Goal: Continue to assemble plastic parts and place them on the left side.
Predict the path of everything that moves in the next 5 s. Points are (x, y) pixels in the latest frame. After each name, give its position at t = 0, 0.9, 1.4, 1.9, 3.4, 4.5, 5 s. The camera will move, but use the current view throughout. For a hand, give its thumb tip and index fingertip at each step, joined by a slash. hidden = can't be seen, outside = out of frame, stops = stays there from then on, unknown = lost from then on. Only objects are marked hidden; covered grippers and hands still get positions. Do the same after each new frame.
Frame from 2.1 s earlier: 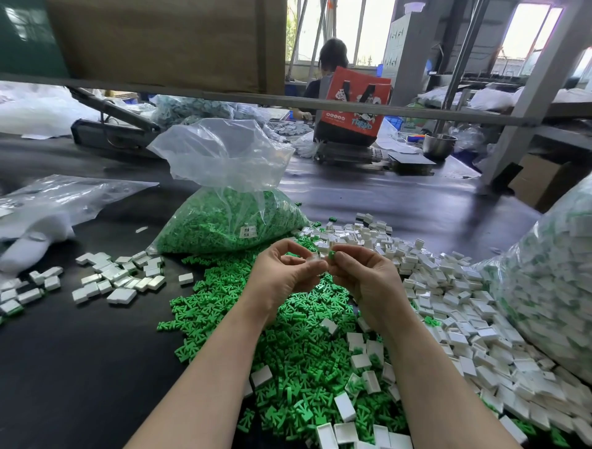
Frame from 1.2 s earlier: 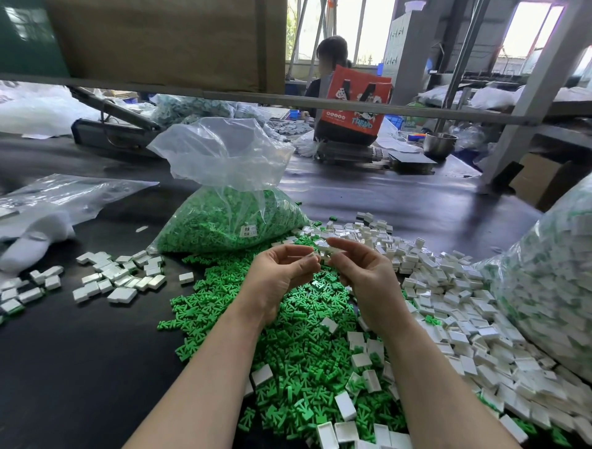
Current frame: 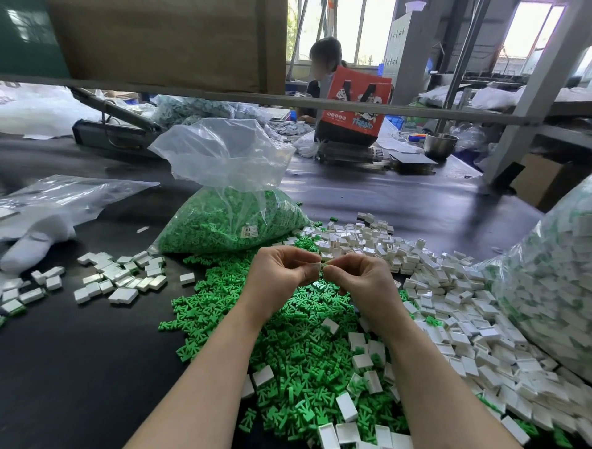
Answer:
right hand: (323, 269)/(323, 269) (322, 277)/(321, 275) (321, 278)/(320, 276) (322, 270)/(321, 269) (322, 268)/(319, 272) (326, 264)/(329, 257) (321, 270)/(323, 265)

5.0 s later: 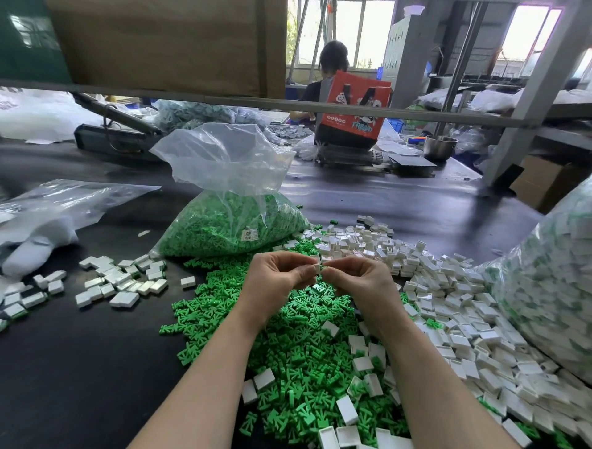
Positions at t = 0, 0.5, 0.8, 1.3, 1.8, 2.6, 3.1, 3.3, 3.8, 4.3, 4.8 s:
white plastic housing: (316, 267) (316, 280) (316, 281) (321, 274) (319, 265) (323, 262) hidden hidden hidden hidden (324, 262)
small green plastic clip: (321, 267) (320, 280) (320, 282) (321, 273) (323, 264) (325, 261) hidden hidden hidden hidden (325, 263)
left hand: (314, 271)/(318, 263) (313, 281)/(318, 275) (314, 283)/(319, 277) (317, 278)/(323, 269) (316, 268)/(321, 263) (322, 262)/(322, 263) (323, 266)/(324, 265) (320, 268)/(323, 267) (328, 269)/(329, 268) (327, 270)/(328, 269) (318, 265)/(324, 263)
right hand: (322, 273)/(323, 268) (317, 286)/(320, 287) (317, 288)/(321, 289) (319, 282)/(320, 282) (318, 272)/(321, 274) (327, 255)/(307, 275) (325, 258)/(306, 266) (323, 257)/(306, 268) (325, 257)/(307, 266) (324, 262)/(308, 270) (338, 246)/(312, 275)

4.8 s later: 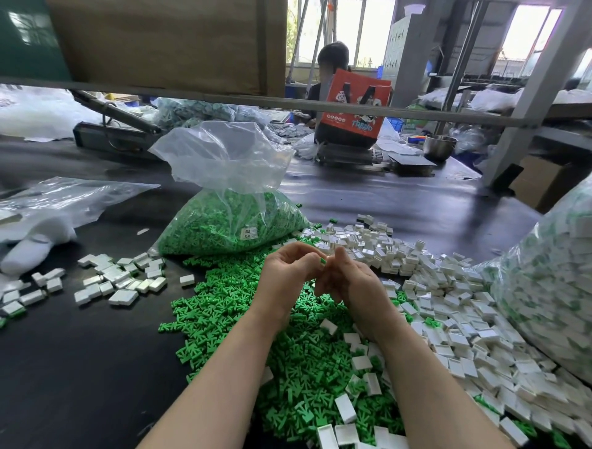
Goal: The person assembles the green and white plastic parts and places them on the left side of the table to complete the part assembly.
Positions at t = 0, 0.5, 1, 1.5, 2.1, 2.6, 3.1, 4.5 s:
white plastic housing: hidden hidden hidden (335, 263) (313, 260) (312, 253) (315, 252) (314, 264)
small green plastic clip: hidden hidden hidden hidden hidden hidden (328, 249) (320, 265)
left hand: (317, 263)/(323, 262) (189, 260)/(184, 266) (203, 257)/(202, 256) (314, 274)/(319, 263) (313, 261)/(310, 258) (312, 255)/(311, 249) (313, 253)/(312, 248) (315, 265)/(314, 262)
right hand: (337, 244)/(311, 273) (351, 248)/(336, 266) (351, 271)/(365, 273) (335, 263)/(342, 260) (313, 279)/(317, 262) (315, 280)/(318, 280) (331, 257)/(332, 249) (321, 266)/(322, 270)

